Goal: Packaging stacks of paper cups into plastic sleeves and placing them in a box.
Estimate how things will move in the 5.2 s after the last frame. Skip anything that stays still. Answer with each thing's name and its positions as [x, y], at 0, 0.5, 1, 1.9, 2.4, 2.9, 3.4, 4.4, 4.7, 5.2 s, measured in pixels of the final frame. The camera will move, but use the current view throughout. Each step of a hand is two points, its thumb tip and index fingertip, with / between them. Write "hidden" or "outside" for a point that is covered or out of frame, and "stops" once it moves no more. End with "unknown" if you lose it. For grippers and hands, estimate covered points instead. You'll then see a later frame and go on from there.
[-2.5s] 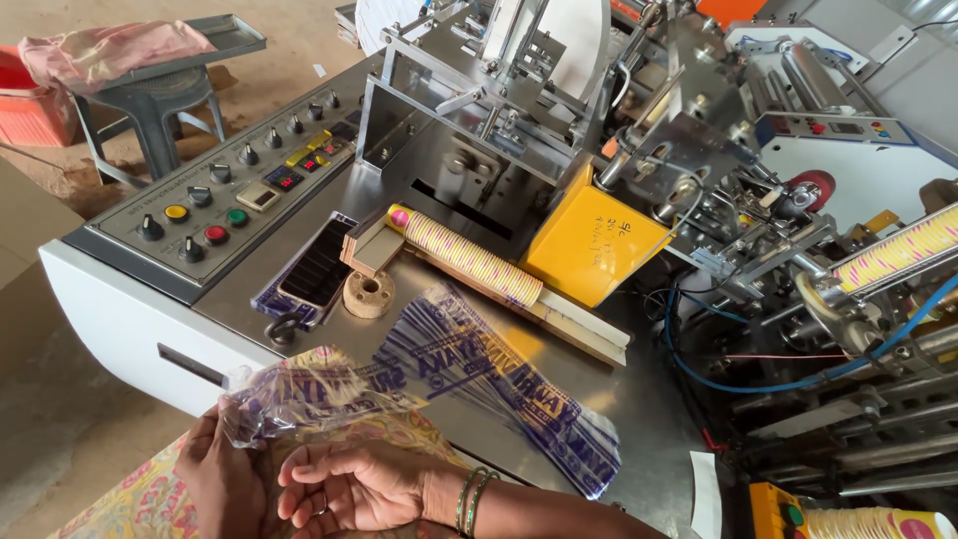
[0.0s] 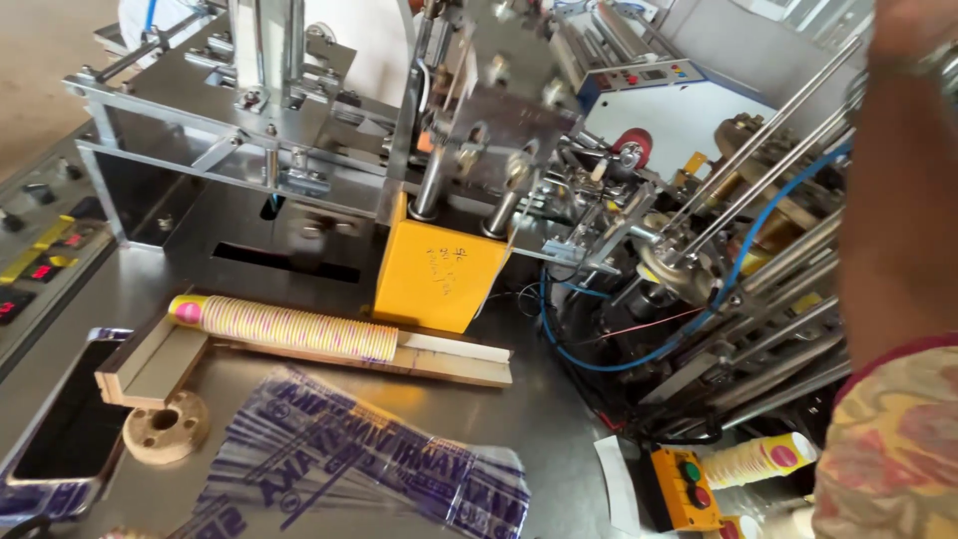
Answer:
stack of yellow paper cups: [284, 329] [284, 329] [284, 329] [284, 329] [283, 338] [269, 337] [251, 345] outside outside outside
stack of yellow paper cups: hidden [726, 154] [511, 307] [440, 340] [471, 354] stops
clear plastic sleeve with purple print: hidden hidden outside outside outside outside outside [31, 463] [46, 499] outside
right hand: [859, 57]/[937, 39] [726, 188]/[686, 151] [482, 324]/[495, 302] [462, 351]/[469, 326] [392, 352]/[396, 326] [367, 360]/[360, 314] [275, 288]/[238, 311] outside/[133, 494] outside/[184, 528] outside

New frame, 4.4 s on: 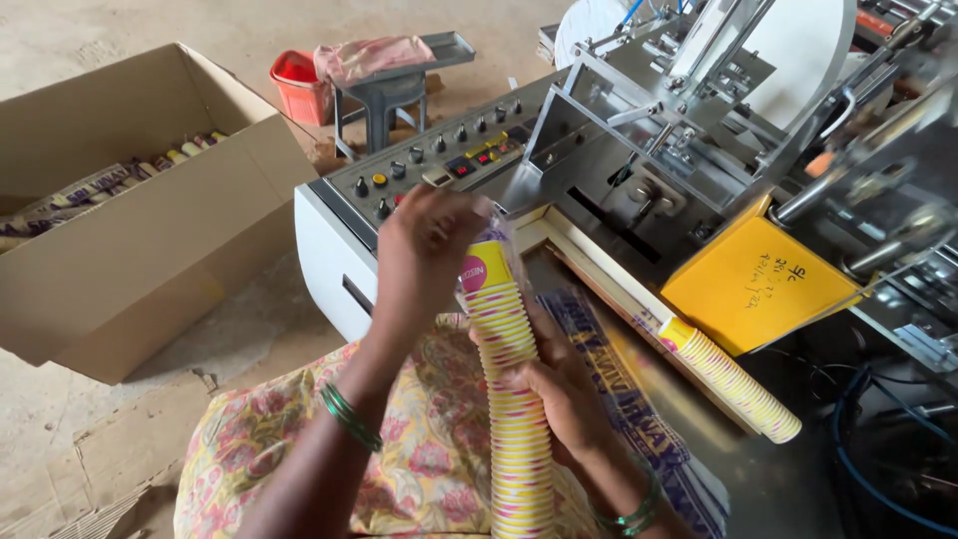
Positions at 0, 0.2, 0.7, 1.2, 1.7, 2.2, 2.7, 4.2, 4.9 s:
stack of yellow paper cups: [509, 382] [507, 382] [418, 429] [420, 420] [616, 428] [655, 342] [549, 433] [28, 145] hidden
clear plastic sleeve with purple print: [491, 247] [486, 271] [416, 429] [415, 424] [599, 419] [636, 350] [536, 420] [17, 149] hidden
left hand: [481, 213]/[482, 214] [508, 378]/[520, 351] [540, 535]/[547, 496] [540, 470]/[530, 405] [586, 429]/[585, 386] [498, 362]/[499, 360] [538, 410]/[517, 372] [388, 350]/[375, 333] [369, 368]/[368, 367]
right hand: [514, 375]/[500, 302] [517, 412]/[515, 341] [513, 474]/[513, 431] unknown

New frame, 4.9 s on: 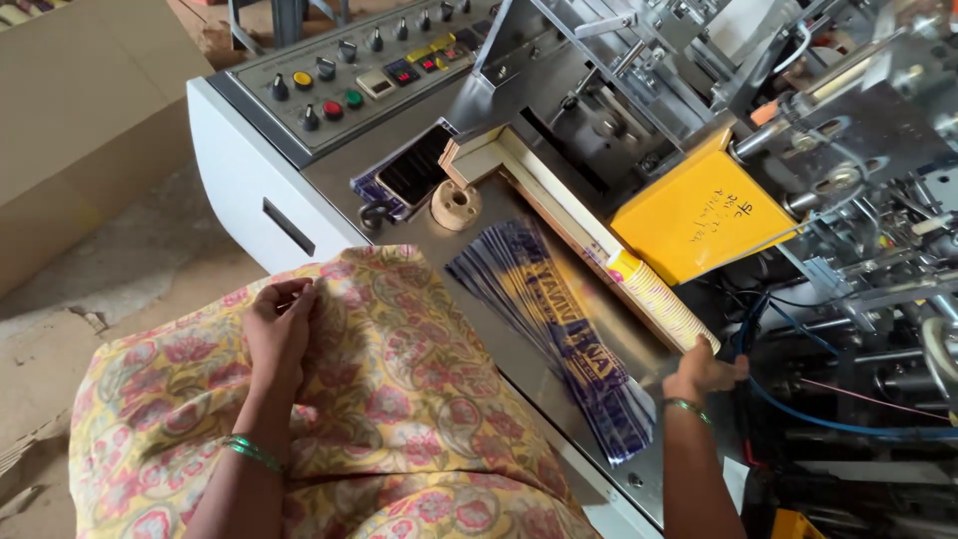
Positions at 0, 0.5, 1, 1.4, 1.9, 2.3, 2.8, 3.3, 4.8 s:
stack of yellow paper cups: [662, 304] [527, 183] stops
clear plastic sleeve with purple print: hidden hidden hidden hidden hidden hidden [516, 300] [487, 320] [402, 275]
pile of purple printed plastic sleeves: [557, 329] [525, 304] [487, 322] [484, 331] [500, 330] [511, 336] [513, 353] stops
left hand: [309, 285]/[307, 284] [306, 289]/[305, 287] [305, 292]/[304, 291] [304, 292]/[305, 292] [305, 292]/[304, 293] [303, 294]/[304, 293] [389, 277]/[385, 274] [442, 289]/[435, 298] [346, 271]/[341, 275]
right hand: [698, 332]/[740, 346] [519, 288]/[563, 255] [485, 324]/[526, 266] [485, 317]/[519, 263] [487, 306]/[511, 271] [495, 305]/[495, 289] [524, 290]/[519, 287] [517, 323]/[511, 309] [445, 310]/[447, 295]

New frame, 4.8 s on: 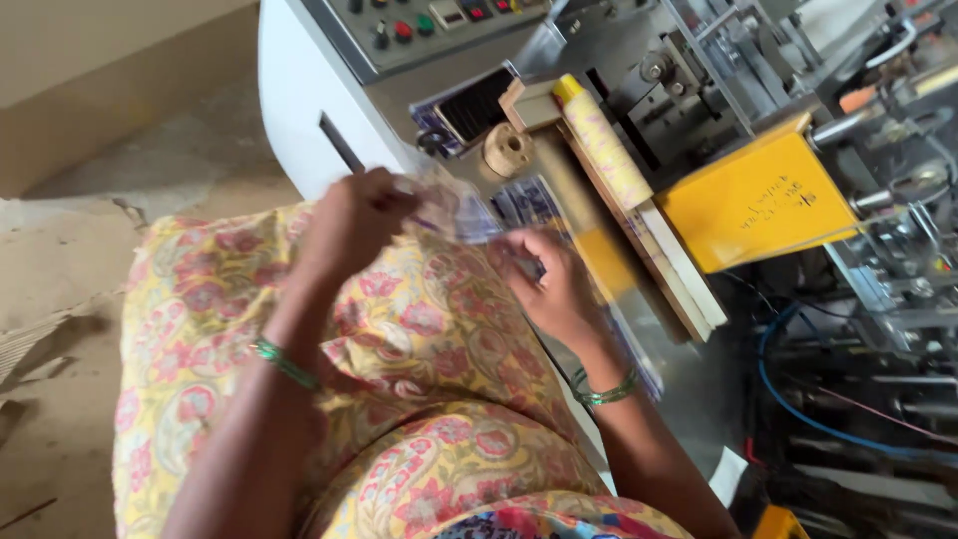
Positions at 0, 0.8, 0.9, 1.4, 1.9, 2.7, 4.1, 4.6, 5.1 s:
clear plastic sleeve with purple print: [464, 217] [555, 293] [556, 292] [556, 291] [538, 273] [530, 281] hidden hidden [415, 229]
left hand: [411, 202]/[405, 205] [531, 281]/[523, 271] [530, 281]/[523, 271] [530, 282]/[502, 285] [537, 291]/[511, 284] [510, 261]/[497, 258] unknown
right hand: [501, 260]/[504, 246] [557, 261]/[557, 251] [560, 262]/[561, 251] [558, 255]/[558, 249] [542, 264]/[543, 261] [547, 260]/[550, 262] outside outside [916, 301]/outside

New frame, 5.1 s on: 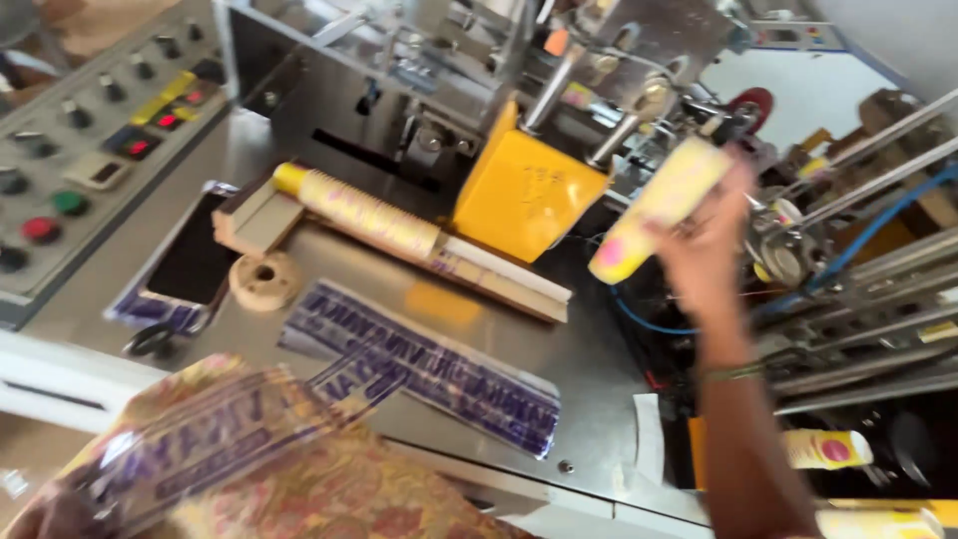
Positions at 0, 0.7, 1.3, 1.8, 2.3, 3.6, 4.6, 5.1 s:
stack of yellow paper cups: [356, 214] [356, 214] [382, 238] [379, 238] [364, 267] [321, 481] [270, 486] [322, 515]
short stack of yellow paper cups: [659, 210] [465, 270] [478, 283] [483, 283] [501, 294] stops
clear plastic sleeve with purple print: [225, 437] [219, 450] [225, 460] [229, 462] [236, 461] [211, 322] [268, 488] [333, 519]
left hand: [44, 507]/[81, 493] [55, 504]/[87, 490] [62, 513]/[93, 499] [60, 514]/[92, 502] [70, 510]/[107, 493] [103, 279]/[90, 256] outside/[468, 524] outside/[232, 514]
right hand: [646, 225]/[726, 149] [495, 275]/[497, 271] [464, 291]/[473, 261] [469, 290]/[477, 254] [411, 313]/[418, 279] [292, 474]/[220, 398] [343, 524]/[336, 408] [376, 511]/[371, 490]

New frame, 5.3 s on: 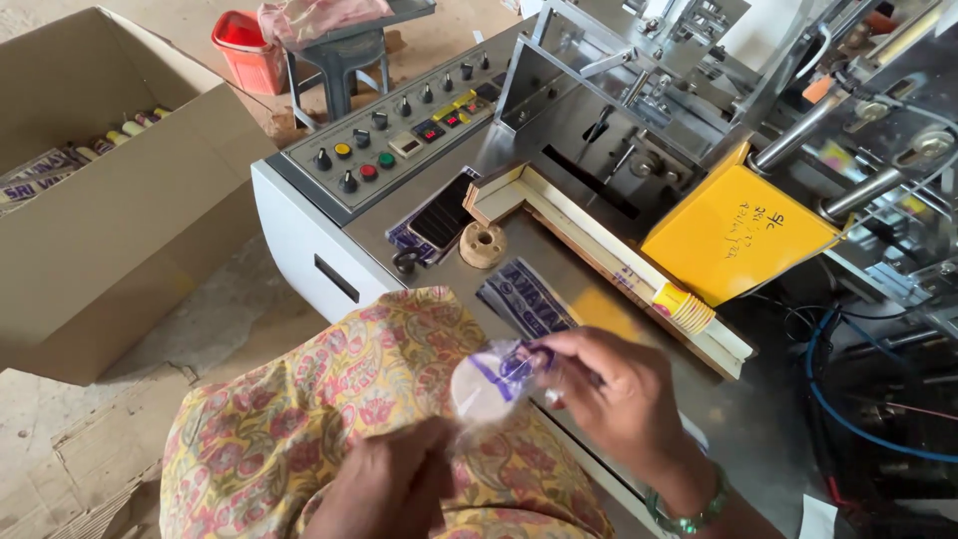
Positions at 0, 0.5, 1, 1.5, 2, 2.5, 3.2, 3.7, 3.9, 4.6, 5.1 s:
stack of yellow paper cups: [485, 386] [500, 342] [513, 360] [498, 387] [493, 385] [485, 375] [501, 386] [135, 75] [5, 78] hidden hidden
short stack of yellow paper cups: [684, 308] [684, 308] [684, 308] [684, 308] [684, 308] [684, 308] [684, 308] [684, 308] [684, 308] [685, 317] [575, 223]
clear plastic sleeve with purple print: [494, 383] [496, 358] [509, 367] [494, 389] [489, 387] [481, 376] [498, 387] [114, 76] outside hidden hidden
pile of purple printed plastic sleeves: [536, 311] [536, 311] [536, 311] [536, 311] [536, 311] [536, 311] [536, 311] [536, 311] [536, 311] [536, 311] [579, 357]
left hand: [432, 427]/[440, 414] [467, 390]/[490, 354] [488, 397]/[511, 397] [500, 415]/[491, 378] [474, 404]/[470, 364] [455, 369]/[463, 417] [526, 436]/[485, 337] [141, 98]/[64, 47] [188, 177]/[76, 127] [424, 365]/[422, 353] [419, 359]/[417, 348]
right hand: [547, 362]/[541, 348] [538, 457]/[510, 427] [515, 419]/[508, 401] [514, 354]/[506, 354] [491, 415]/[499, 343] [488, 391]/[490, 362] [529, 364]/[535, 361] [546, 357]/[556, 336] [530, 358]/[536, 337] [696, 344]/[757, 346] [547, 323]/[556, 304]

